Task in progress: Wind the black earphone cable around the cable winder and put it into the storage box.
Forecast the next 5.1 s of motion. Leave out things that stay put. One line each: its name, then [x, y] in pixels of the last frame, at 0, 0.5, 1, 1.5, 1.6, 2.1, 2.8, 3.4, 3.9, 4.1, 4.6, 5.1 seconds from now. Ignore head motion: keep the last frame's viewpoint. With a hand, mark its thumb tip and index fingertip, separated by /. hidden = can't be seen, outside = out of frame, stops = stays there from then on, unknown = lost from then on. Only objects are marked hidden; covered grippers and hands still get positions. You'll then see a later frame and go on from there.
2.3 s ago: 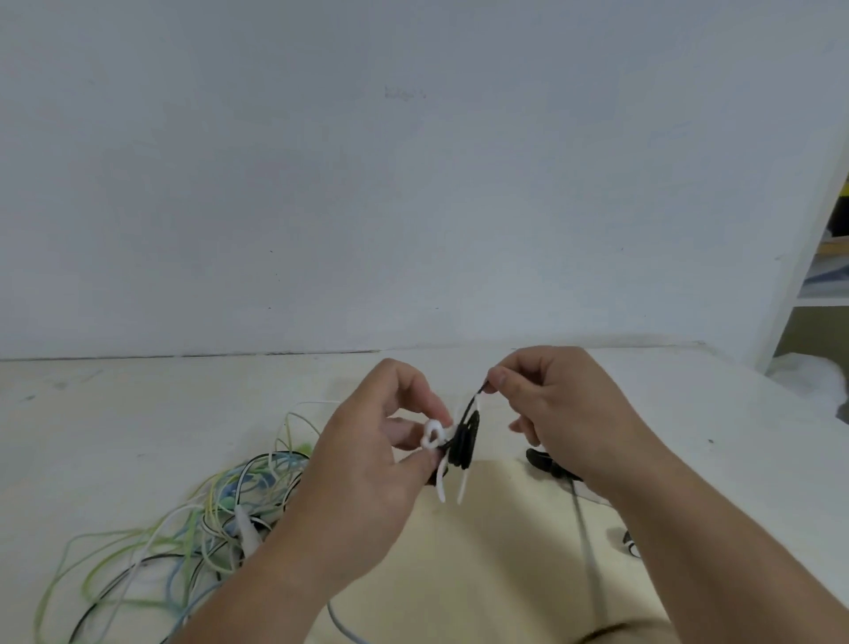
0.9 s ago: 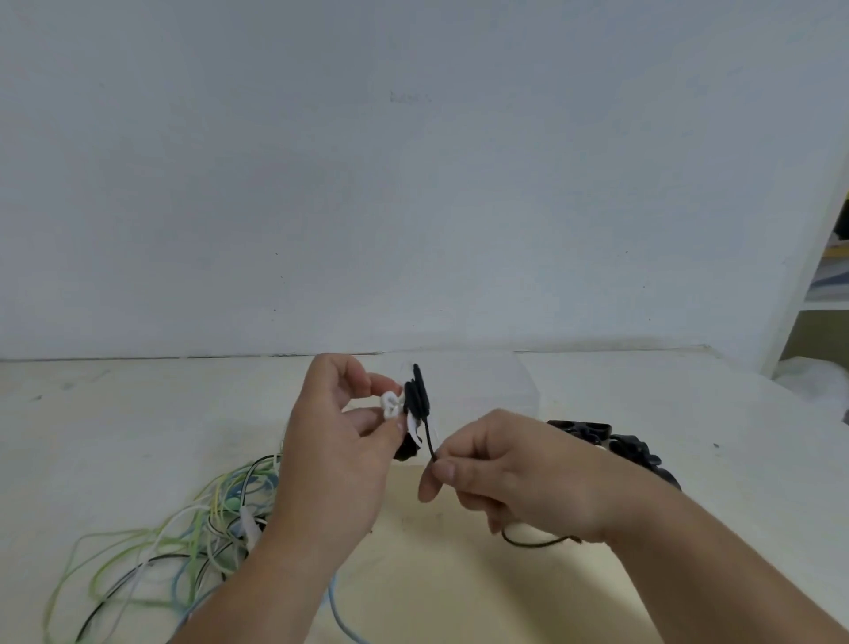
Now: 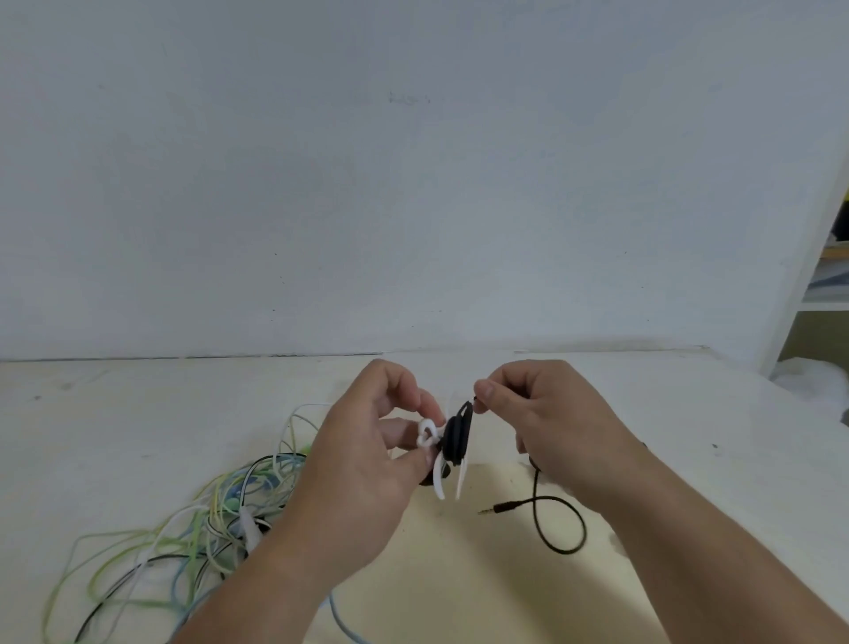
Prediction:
black earphone cable: [456, 437] [419, 401] [436, 434] [468, 447] [464, 440] [420, 407] [445, 418] [427, 473] [474, 450] [456, 425] [422, 405] [440, 420]
white cable winder: [440, 444] [406, 413] [420, 432] [451, 449] [446, 442] [406, 417] [426, 433] [445, 461] [459, 452] [443, 432] [410, 418] [426, 434]
left hand: [429, 449]/[418, 417] [399, 415]/[376, 395] [416, 425]/[415, 414] [438, 450]/[438, 426] [442, 448]/[427, 417] [402, 423]/[383, 400] [439, 429]/[422, 414] [450, 461]/[450, 433] [458, 458]/[444, 427] [444, 443]/[418, 410] [413, 421]/[389, 394] [420, 443]/[437, 411]
right hand: [478, 379]/[479, 417] [434, 473]/[426, 509] [459, 397]/[481, 450] [488, 370]/[494, 412] [475, 389]/[483, 432] [433, 472]/[430, 511] [447, 458]/[445, 503] [441, 451]/[463, 504] [479, 382]/[496, 425] [463, 418]/[472, 470] [446, 461]/[436, 491] [439, 443]/[461, 477]

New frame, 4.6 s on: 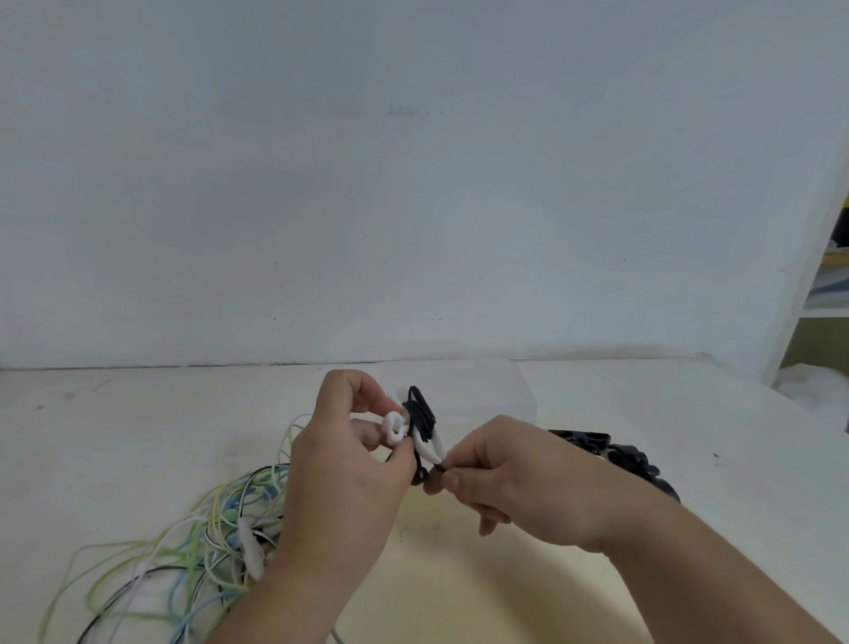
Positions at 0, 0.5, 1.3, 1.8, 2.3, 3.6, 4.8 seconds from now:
black earphone cable: [419, 416] [437, 431] [427, 442] [433, 405] [437, 409] [491, 475] [499, 486]
white cable winder: [407, 429] [423, 445] [435, 450] [420, 412] [419, 414] [487, 485] [479, 491]
translucent storage box lid: [459, 384] [459, 384] [459, 384] [459, 384] [459, 384] [459, 384] [488, 384]
left hand: [411, 432]/[387, 405] [418, 454]/[433, 423] [432, 413]/[429, 412] [409, 412]/[407, 415] [433, 449]/[397, 411] [395, 433]/[403, 412] [459, 390]/[457, 373]
right hand: [443, 472]/[434, 502] [436, 454]/[459, 488] [427, 433]/[413, 447] [432, 414]/[409, 414] [436, 414]/[410, 419] [459, 468]/[469, 492] [464, 469]/[480, 510]

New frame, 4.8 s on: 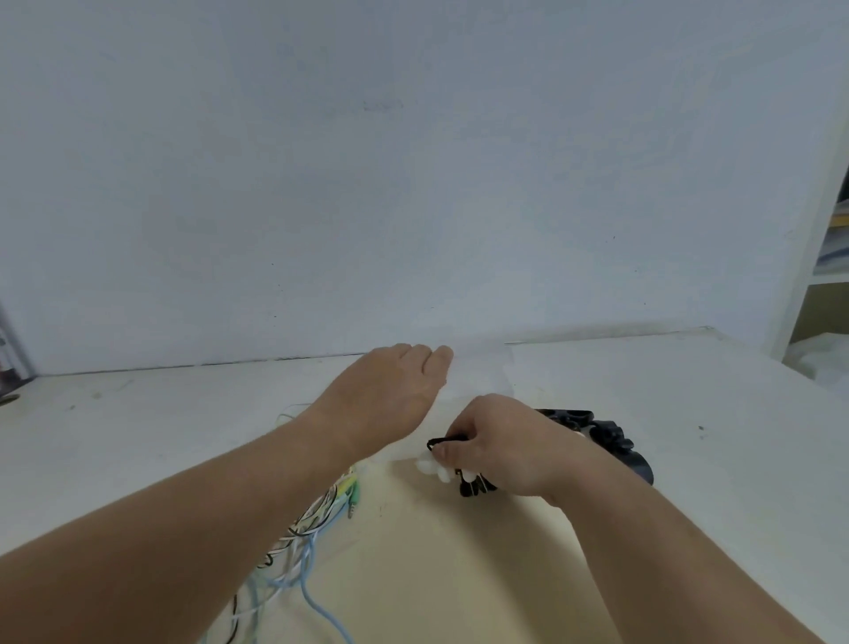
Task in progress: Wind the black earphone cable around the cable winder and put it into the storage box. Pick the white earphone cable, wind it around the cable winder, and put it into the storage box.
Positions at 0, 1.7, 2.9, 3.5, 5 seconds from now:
black earphone cable: [462, 461] [410, 411] hidden [387, 422] [387, 422]
white cable winder: [446, 466] [396, 406] stops
translucent storage box lid: [458, 367] [412, 322] [421, 367] stops
white earphone cable: hidden hidden [350, 425] [342, 404] [346, 437]
tangle of colored earphone cables: [285, 551] [285, 551] [269, 545] [291, 518] [284, 511]
left hand: [433, 373]/[433, 358] [365, 308]/[367, 304] [337, 446]/[345, 427] [288, 345]/[288, 372] [197, 406]/[178, 395]
right hand: [433, 446]/[448, 484] [407, 404]/[415, 395] [367, 437]/[346, 435] [381, 487]/[395, 483] [458, 377]/[485, 378]

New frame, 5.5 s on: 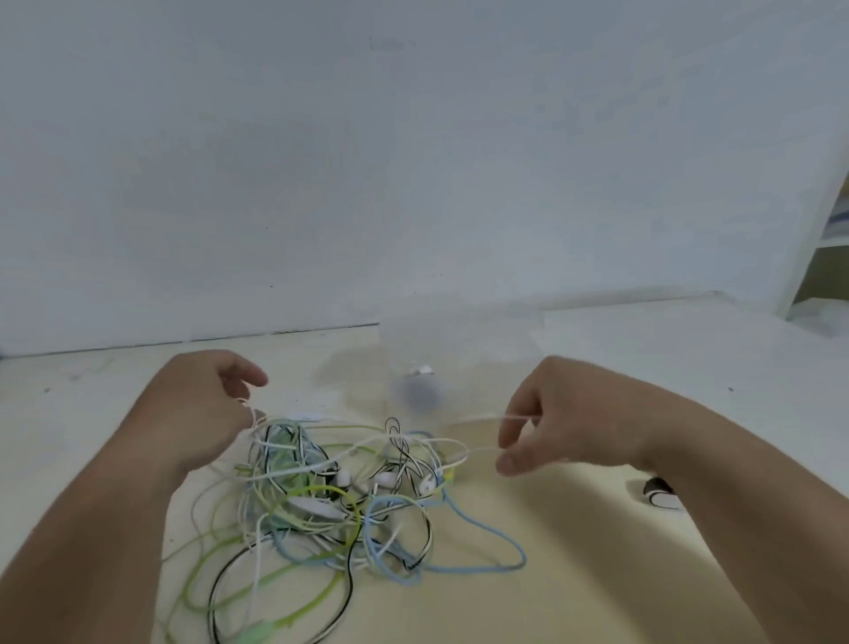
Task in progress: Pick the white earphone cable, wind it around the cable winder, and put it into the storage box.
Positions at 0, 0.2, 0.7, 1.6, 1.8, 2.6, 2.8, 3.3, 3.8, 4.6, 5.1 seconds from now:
white earphone cable: [431, 432] [432, 443] [449, 359] [461, 398] [465, 401] [585, 353] [606, 405] [476, 459] [558, 378] [596, 424] [535, 488]
tangle of colored earphone cables: [329, 509] [332, 510] [332, 510] [355, 526] [358, 527] [341, 512] [335, 507] [358, 513] [328, 516] [286, 525] [279, 529]
left hand: [255, 417]/[270, 389] [246, 397]/[272, 330] [355, 368]/[378, 307] [446, 385]/[437, 395] [445, 392]/[457, 365] [335, 425]/[349, 414] [339, 400]/[326, 399] [439, 412]/[413, 405] [320, 348]/[290, 394] [417, 443]/[388, 460] [455, 412]/[462, 443]
right hand: [492, 469]/[505, 454] [494, 470]/[501, 463] [477, 350]/[487, 372] [471, 452]/[450, 393] [448, 396]/[458, 414] [639, 225]/[662, 246] [604, 273]/[638, 290] [417, 425]/[409, 399] [554, 300]/[562, 316] [573, 311]/[590, 340] [424, 409]/[433, 379]

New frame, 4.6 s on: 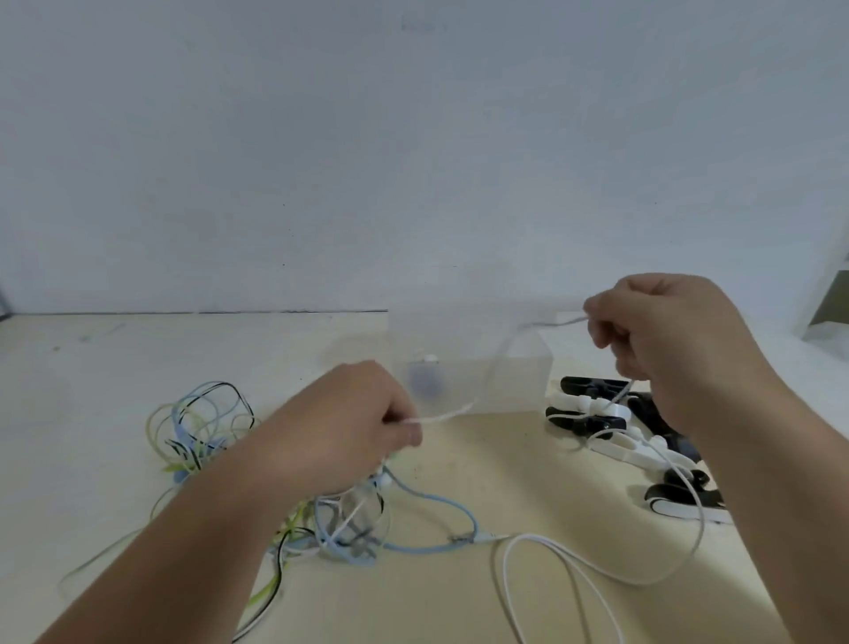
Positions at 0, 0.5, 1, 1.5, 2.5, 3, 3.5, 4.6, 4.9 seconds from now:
white earphone cable: [604, 425] [538, 483] [537, 463] [543, 483] [545, 477] [610, 472] [625, 484] [555, 495] [553, 481]
tangle of colored earphone cables: [285, 498] [279, 500] [287, 505] [299, 505] [293, 509] [279, 505] [247, 470] stops
black cable winder: [594, 388] [594, 388] [594, 388] [594, 388] [594, 388] [594, 388] [586, 388] [480, 446] [460, 399]
left hand: [420, 429]/[390, 444] [462, 401]/[468, 432] [438, 431]/[417, 387] [465, 445]/[402, 436] [347, 432]/[398, 446] [323, 416]/[329, 439] [407, 373]/[363, 349] [464, 403]/[499, 395] [438, 395]/[444, 372]
right hand: [589, 309]/[605, 340] [432, 395]/[442, 367] [479, 362]/[479, 401] [452, 387]/[468, 434] [466, 370]/[452, 405] [575, 309]/[579, 336] [586, 394]/[602, 410] [493, 443]/[450, 439] [501, 422]/[489, 393]

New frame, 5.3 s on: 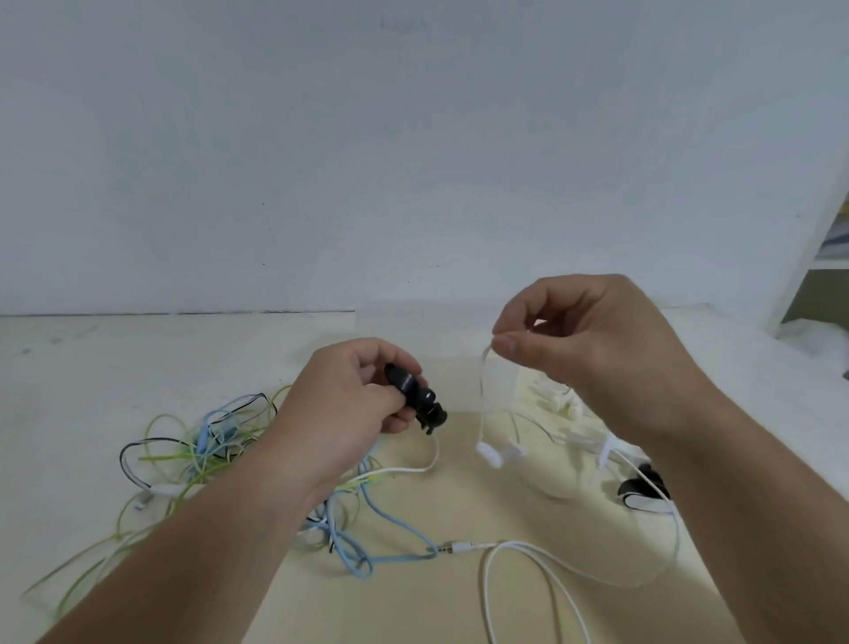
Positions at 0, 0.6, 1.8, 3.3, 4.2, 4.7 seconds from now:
white earphone cable: [550, 465] [549, 474] [529, 474] [557, 463] [536, 463] [537, 467]
black cable winder: [417, 397] [434, 377] [457, 388] [466, 391] [483, 370] [483, 373]
left hand: [388, 400]/[417, 373] [415, 378]/[425, 350] [462, 403]/[455, 367] [465, 426]/[484, 374] [468, 406]/[477, 359] [454, 355]/[467, 355]
right hand: [492, 345]/[504, 346] [466, 381]/[473, 373] [461, 352]/[469, 357] [514, 318]/[504, 330] [480, 344]/[471, 350] [485, 350]/[491, 365]

